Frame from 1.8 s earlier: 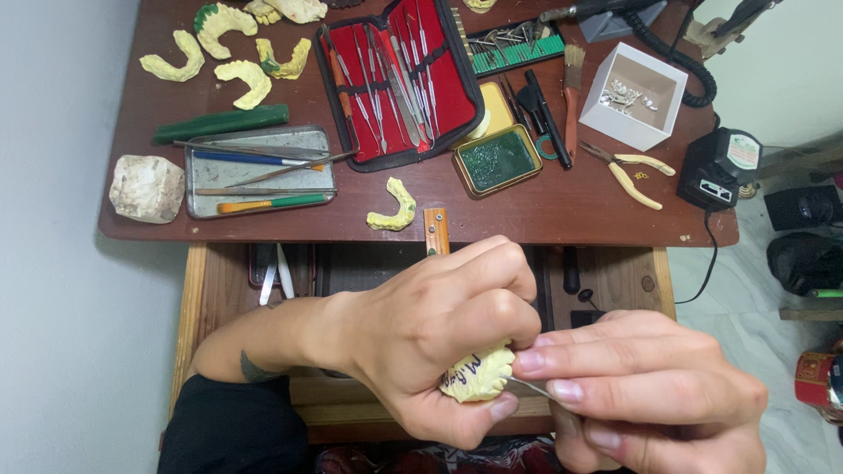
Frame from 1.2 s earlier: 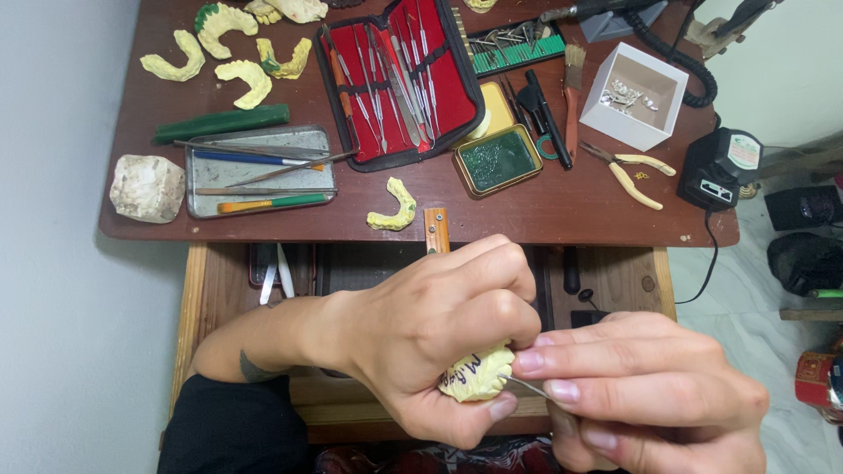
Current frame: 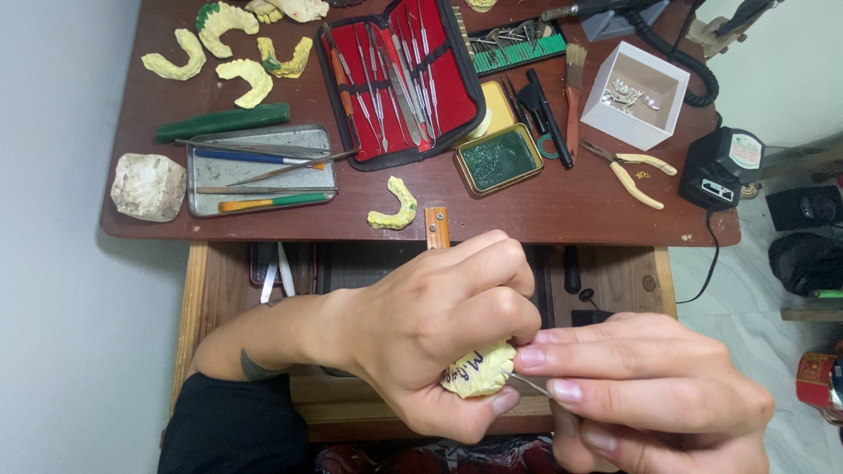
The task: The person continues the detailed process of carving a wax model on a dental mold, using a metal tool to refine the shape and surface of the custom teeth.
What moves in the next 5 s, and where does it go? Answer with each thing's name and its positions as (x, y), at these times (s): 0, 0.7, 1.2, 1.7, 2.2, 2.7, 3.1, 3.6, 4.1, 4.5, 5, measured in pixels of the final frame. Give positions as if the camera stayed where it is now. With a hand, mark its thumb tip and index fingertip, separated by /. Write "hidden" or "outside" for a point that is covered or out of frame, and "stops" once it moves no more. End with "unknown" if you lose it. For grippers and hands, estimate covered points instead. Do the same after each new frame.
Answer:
yellow dental mold with black lettering: (479, 370) (479, 371) (490, 369) (491, 363) (492, 365) (492, 369) (491, 368) (491, 370) (493, 375) (502, 373) (484, 358)
thin metal carving tool: (540, 388) (541, 391) (567, 401) (559, 391) (549, 389) (545, 391) (545, 388) (544, 390) (562, 390) (553, 388) (560, 386)
left hand: (516, 392)/(527, 337) (515, 392)/(526, 337) (524, 395)/(542, 339) (520, 392)/(501, 322) (525, 392)/(505, 329) (538, 409)/(510, 326) (536, 405)/(512, 326) (533, 403)/(514, 328) (515, 371)/(500, 354) (496, 366)/(491, 365) (524, 428)/(500, 333)
right hand: (553, 421)/(565, 391) (559, 420)/(566, 391) (582, 432)/(612, 436) (555, 404)/(615, 440) (558, 437)/(606, 439) (547, 428)/(598, 440) (559, 420)/(603, 428) (548, 427)/(599, 438) (576, 415)/(633, 433) (549, 409)/(615, 433) (573, 405)/(635, 426)

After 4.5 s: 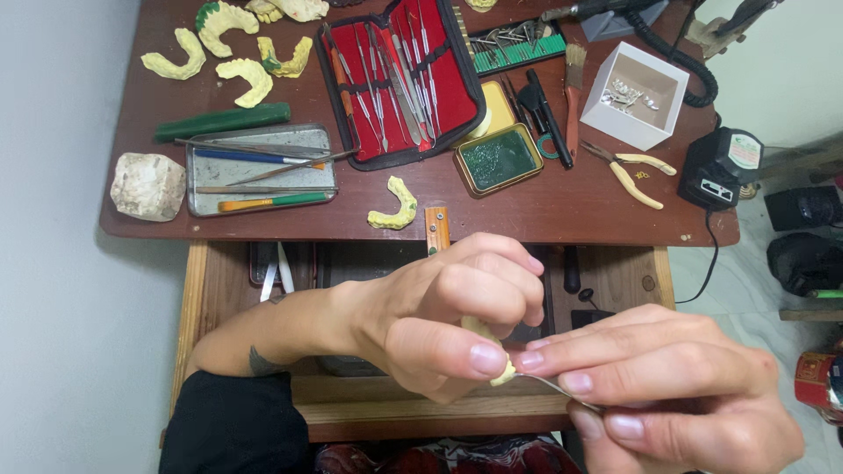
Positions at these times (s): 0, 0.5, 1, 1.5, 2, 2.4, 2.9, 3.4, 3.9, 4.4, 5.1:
yellow dental mold with black lettering: (504, 371) (486, 356) (502, 346) (501, 340) (504, 342) (506, 340) (509, 334) (500, 332) (496, 345) (477, 333) (502, 349)
thin metal carving tool: (555, 386) (562, 384) (563, 376) (570, 379) (569, 389) (569, 385) (571, 370) (575, 376) (570, 380) (579, 378) (575, 395)
left hand: (498, 365)/(493, 363) (526, 426)/(502, 330) (519, 444)/(495, 301) (515, 372)/(481, 313) (513, 368)/(479, 313) (520, 361)/(484, 308) (485, 318)/(487, 299) (540, 434)/(476, 300) (509, 465)/(488, 301) (443, 332)/(536, 339) (512, 441)/(547, 303)
right hand: (550, 407)/(617, 430) (574, 403)/(636, 424) (582, 413)/(630, 416) (592, 419)/(647, 422) (550, 407)/(632, 445) (555, 413)/(617, 436) (562, 405)/(597, 390) (566, 396)/(636, 427) (573, 417)/(633, 429) (575, 410)/(640, 432) (575, 429)/(631, 445)

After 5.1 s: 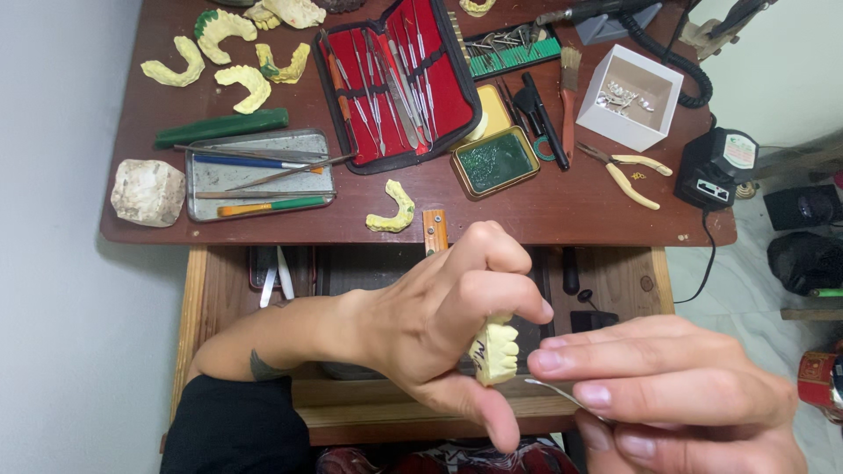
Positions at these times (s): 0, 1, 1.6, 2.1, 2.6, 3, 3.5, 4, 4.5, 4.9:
yellow dental mold with black lettering: (495, 350) (509, 336) stops
thin metal carving tool: (568, 395) (569, 380) (576, 365) (575, 368) (576, 367) (577, 368) (574, 369) (573, 369) stops
left hand: (505, 441)/(539, 304) (536, 403)/(510, 291) (551, 394)/(502, 284) (556, 389)/(502, 281) (556, 390)/(504, 285) (557, 393)/(507, 289) (555, 390)/(505, 285) stops
right hand: (568, 429)/(622, 443) (564, 418)/(627, 433) (578, 391)/(628, 420) (580, 430)/(623, 426) (578, 425)/(626, 423) (577, 412)/(632, 421) (566, 406)/(625, 428) (579, 423)/(630, 423) (567, 405)/(630, 435) (564, 404)/(630, 433)

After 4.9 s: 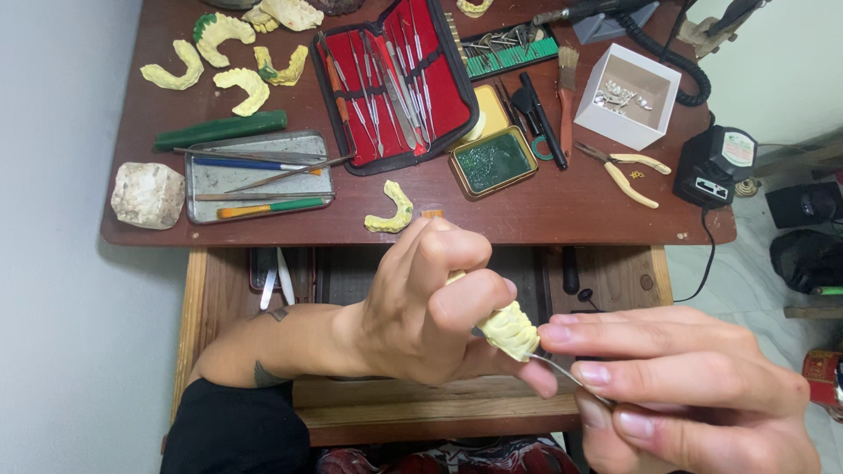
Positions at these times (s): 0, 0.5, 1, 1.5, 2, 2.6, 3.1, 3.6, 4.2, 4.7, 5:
yellow dental mold with black lettering: (507, 329) (508, 331) (508, 337) (511, 339) (512, 341) stops
left hand: (551, 390)/(497, 281) (548, 394)/(499, 284) (540, 411)/(502, 284) (526, 420)/(524, 293) stops
right hand: (559, 401)/(624, 429) (557, 407)/(616, 437) (579, 433)/(624, 431) (571, 428)/(619, 429) (558, 412)/(620, 432) (556, 416)/(616, 430) (558, 414)/(618, 430) (552, 408)/(612, 438) (559, 414)/(618, 434) (554, 420)/(616, 432) (562, 421)/(620, 428)

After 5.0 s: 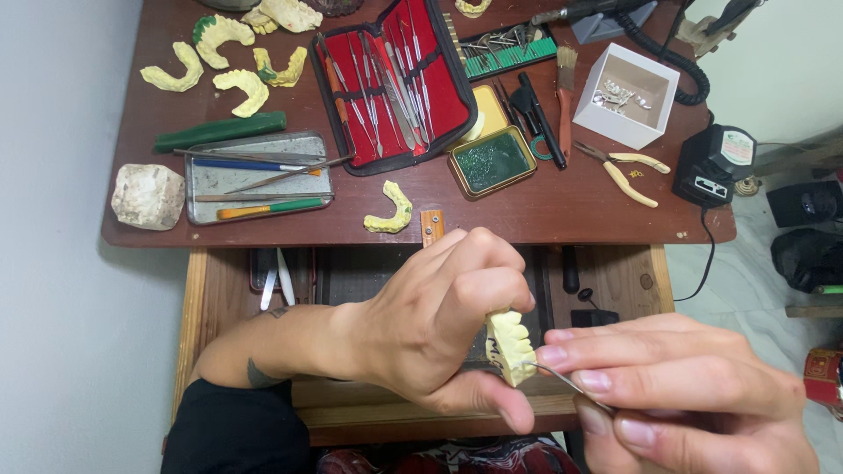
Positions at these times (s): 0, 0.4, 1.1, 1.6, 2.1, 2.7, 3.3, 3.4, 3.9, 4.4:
yellow dental mold with black lettering: (510, 346) (509, 364) (518, 363) (520, 359) (506, 372) (477, 380) stops
thin metal carving tool: (566, 381) (593, 387) (572, 376) (560, 398) (565, 403) (537, 390) (525, 398) stops
left hand: (525, 425)/(521, 297) (524, 451)/(518, 312) (528, 381)/(487, 325) (478, 334)/(482, 324) (525, 444)/(487, 334) (505, 457)/(469, 359) (490, 450)/(476, 372) stops
right hand: (561, 422)/(618, 429) (590, 408)/(670, 438) (568, 408)/(636, 420) (521, 401)/(599, 438) (578, 451)/(618, 443) (558, 405)/(614, 419) (539, 427)/(597, 435) (539, 434)/(593, 435) (531, 433)/(575, 438) (553, 433)/(577, 435)

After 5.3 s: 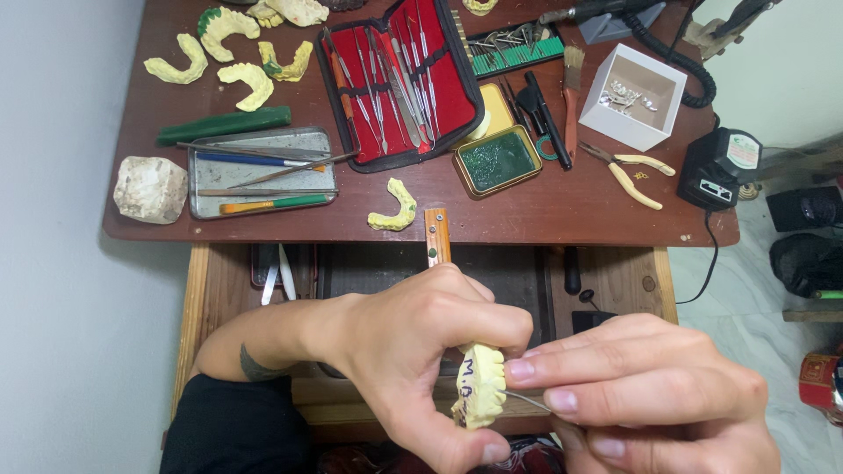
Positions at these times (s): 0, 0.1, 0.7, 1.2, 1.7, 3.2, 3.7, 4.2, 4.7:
yellow dental mold with black lettering: (481, 386) (480, 386) (481, 388) (481, 386) (482, 376) stops
left hand: (503, 451)/(486, 370) (501, 452)/(485, 370) (505, 452)/(484, 370) (505, 447)/(480, 370) (505, 449)/(478, 363) (515, 438)/(476, 353) (522, 434)/(474, 353) (522, 434)/(476, 351) (529, 432)/(481, 350)
right hand: (566, 446)/(589, 438) (573, 447)/(587, 436) (592, 451)/(579, 432) (572, 455)/(598, 448) (592, 453)/(591, 445) (547, 443)/(599, 444) (545, 429)/(610, 444) (542, 440)/(593, 444) (566, 448)/(599, 445)

